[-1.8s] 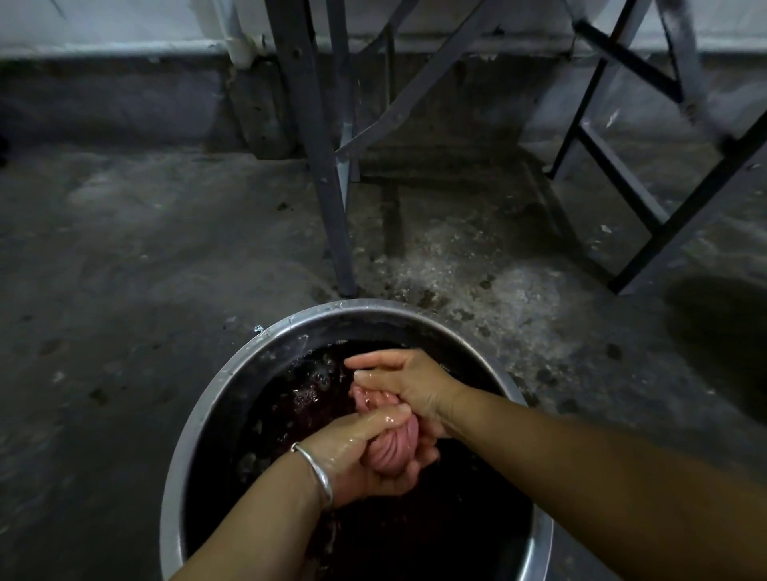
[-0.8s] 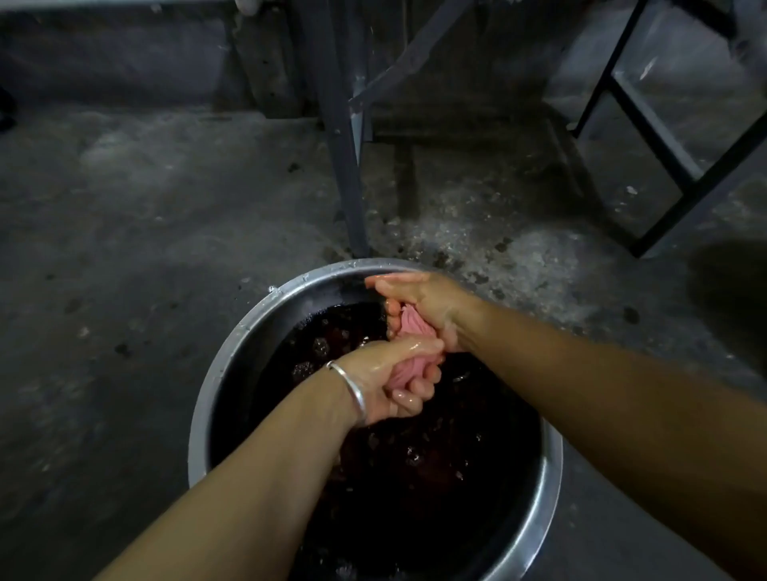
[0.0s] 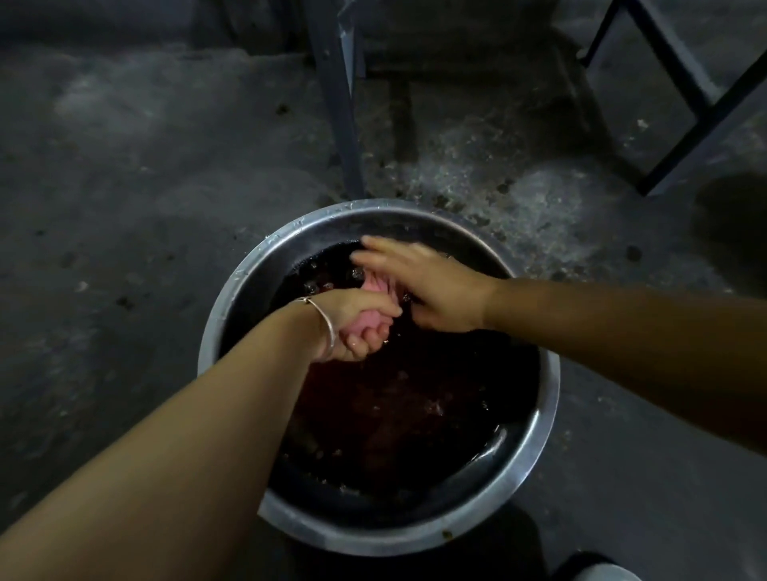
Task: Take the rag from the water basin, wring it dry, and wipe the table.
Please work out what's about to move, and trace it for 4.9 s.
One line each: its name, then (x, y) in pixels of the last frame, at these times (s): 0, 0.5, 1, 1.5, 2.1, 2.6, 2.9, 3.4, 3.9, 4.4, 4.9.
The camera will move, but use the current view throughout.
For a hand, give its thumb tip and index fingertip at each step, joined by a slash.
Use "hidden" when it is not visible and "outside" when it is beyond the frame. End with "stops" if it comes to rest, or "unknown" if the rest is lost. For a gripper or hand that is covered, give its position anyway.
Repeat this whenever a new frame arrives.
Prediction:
pink rag: (373, 305) (397, 306) (398, 284) (390, 302) outside hidden hidden hidden hidden hidden outside
left hand: (402, 313)/(393, 318) (401, 323)/(383, 291) (401, 273)/(389, 259) (426, 330)/(387, 291) outside unknown
right hand: (406, 305)/(355, 249) (403, 318)/(407, 318) (386, 315)/(396, 314) (389, 279)/(391, 280) outside unknown

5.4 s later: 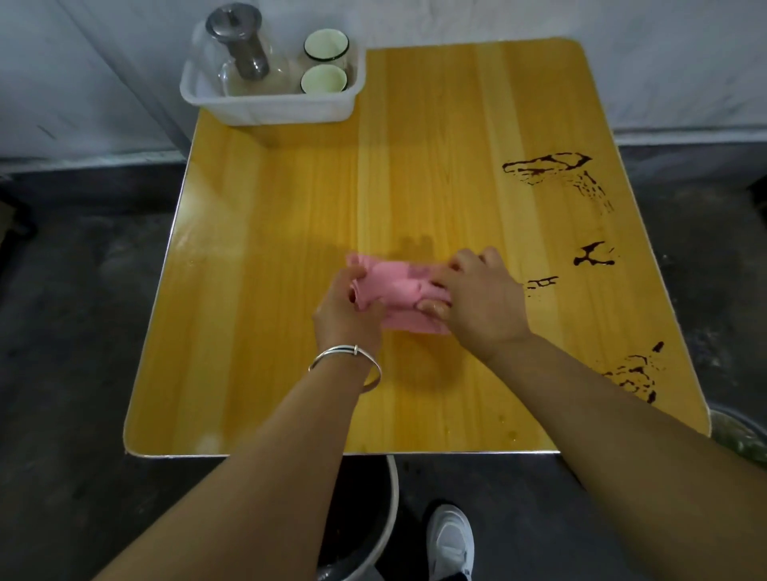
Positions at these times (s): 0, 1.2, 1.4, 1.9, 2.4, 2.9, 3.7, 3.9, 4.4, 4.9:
pink rag: (401, 294) (465, 212) (468, 197) (565, 169) (533, 178) (525, 176) (569, 168) (549, 181) (536, 185) (525, 203)
left hand: (376, 294)/(366, 262) (418, 239)/(424, 225) (431, 225)/(449, 212) (498, 183)/(475, 165) (491, 185)/(472, 168) (490, 182)/(471, 166) (501, 190)/(487, 163) (500, 188)/(486, 165) (485, 195)/(485, 164) (474, 230)/(465, 204)
right hand: (417, 292)/(424, 270) (434, 200)/(440, 192) (449, 211)/(444, 206) (557, 169)/(545, 156) (510, 197)/(499, 187) (502, 190)/(488, 179) (534, 159)/(546, 140) (526, 184)/(520, 167) (520, 190)/(508, 166) (504, 204)/(492, 181)

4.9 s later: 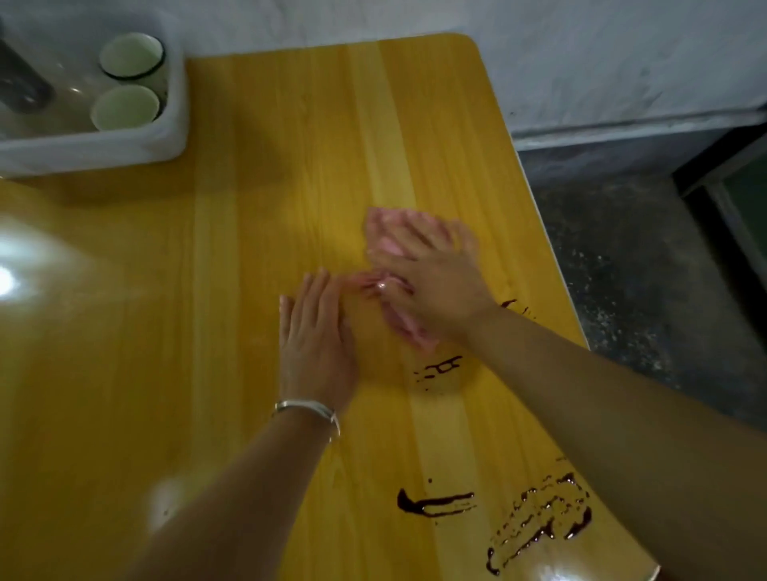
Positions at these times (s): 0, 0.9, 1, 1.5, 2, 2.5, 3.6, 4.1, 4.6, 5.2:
pink rag: (410, 264) (433, 326) (386, 344) (381, 344) (372, 348) (488, 358) (493, 337) (481, 352) (358, 422) (311, 469)
left hand: (342, 312)/(332, 272) (342, 379)/(321, 328) (341, 375)/(321, 329) (353, 381)/(326, 325) (358, 399)/(327, 329) (370, 395)/(357, 335) (337, 402)/(322, 326) (317, 404)/(338, 343) (298, 477)/(301, 432) (279, 477)/(259, 414)
right hand: (382, 269)/(366, 237) (399, 322)/(407, 290) (355, 365)/(354, 324) (353, 358)/(354, 316) (339, 358)/(329, 317) (468, 349)/(482, 309) (472, 327)/(472, 291) (462, 336)/(455, 301) (327, 412)/(311, 360) (335, 439)/(348, 381)

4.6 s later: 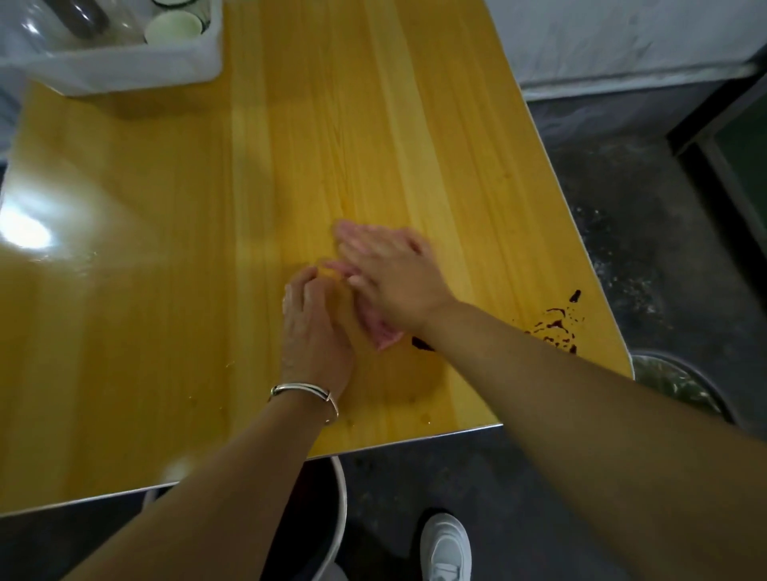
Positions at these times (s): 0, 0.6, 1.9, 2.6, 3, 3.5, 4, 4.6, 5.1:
pink rag: (378, 278) (340, 310) (320, 184) (352, 188) (451, 186) (465, 211) (481, 237) (480, 297) (458, 332)
left hand: (329, 313)/(331, 281) (314, 311)/(295, 267) (268, 111)/(259, 107) (346, 160)/(342, 163) (409, 157)/(418, 137) (365, 267)/(363, 224) (367, 275)/(361, 234) (346, 325)/(343, 284) (331, 335)/(341, 289)
right hand: (353, 265)/(338, 225) (360, 279)/(369, 243) (381, 143)/(393, 164) (396, 113)/(381, 123) (481, 134)/(479, 145) (398, 189)/(429, 163) (459, 269)/(439, 216) (456, 313)/(437, 282) (433, 355)/(423, 317)

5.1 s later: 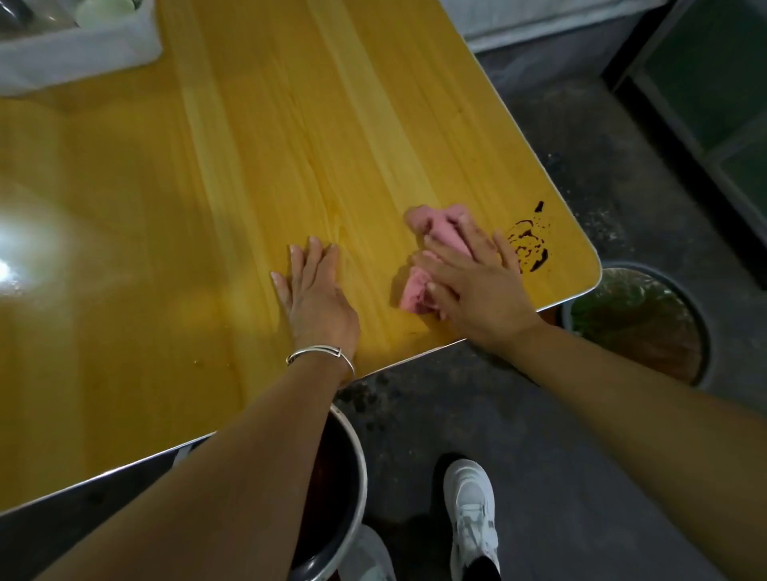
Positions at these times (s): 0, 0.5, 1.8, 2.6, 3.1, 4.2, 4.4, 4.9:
pink rag: (441, 252) (493, 249) (504, 225) (455, 220) (483, 233) (394, 264) (389, 262) (400, 261)
left hand: (323, 279)/(325, 235) (324, 291)/(324, 235) (388, 258)/(383, 223) (388, 259)/(383, 223) (386, 259)/(380, 222) (321, 297)/(336, 259) (331, 300)/(339, 260) (307, 304)/(329, 266)
right hand: (422, 274)/(407, 247) (471, 273)/(465, 241) (491, 252)/(475, 230) (424, 240)/(422, 201) (451, 253)/(457, 213) (375, 312)/(362, 284) (366, 316)/(361, 280) (365, 289)/(378, 261)

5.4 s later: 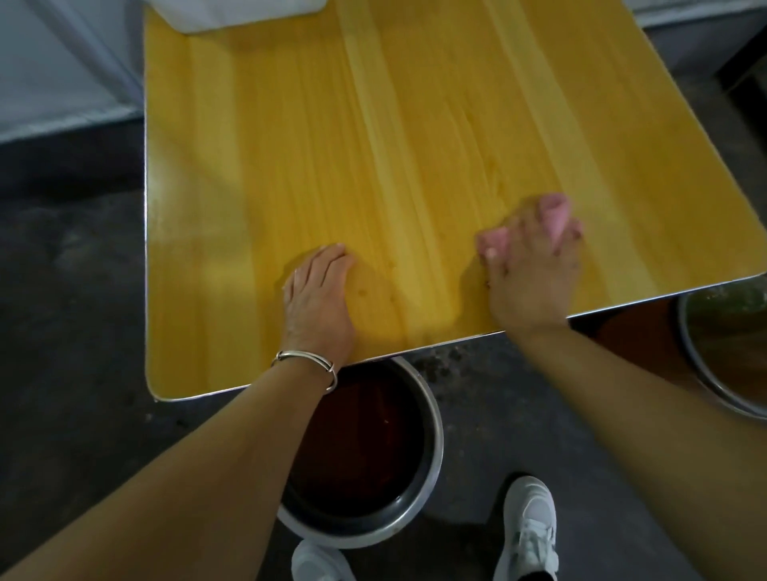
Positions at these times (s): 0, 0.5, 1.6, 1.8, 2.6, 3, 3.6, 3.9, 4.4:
pink rag: (533, 232) (466, 239) (436, 240) (449, 214) (456, 156) (466, 107) (512, 106) (503, 114) (509, 53)
left hand: (329, 289)/(350, 248) (257, 310)/(287, 252) (404, 245)/(404, 230) (396, 192)/(402, 181) (434, 78)/(432, 106) (437, 28)/(438, 65) (543, 22)/(501, 34) (505, 61)/(481, 65) outside
right hand: (494, 244)/(516, 214) (430, 257)/(452, 227) (469, 216)/(426, 164) (482, 189)/(448, 147) (473, 119)/(453, 113) (504, 52)/(489, 50) (503, 13)/(488, 38) (506, 49)/(496, 26) (524, 14)/outside

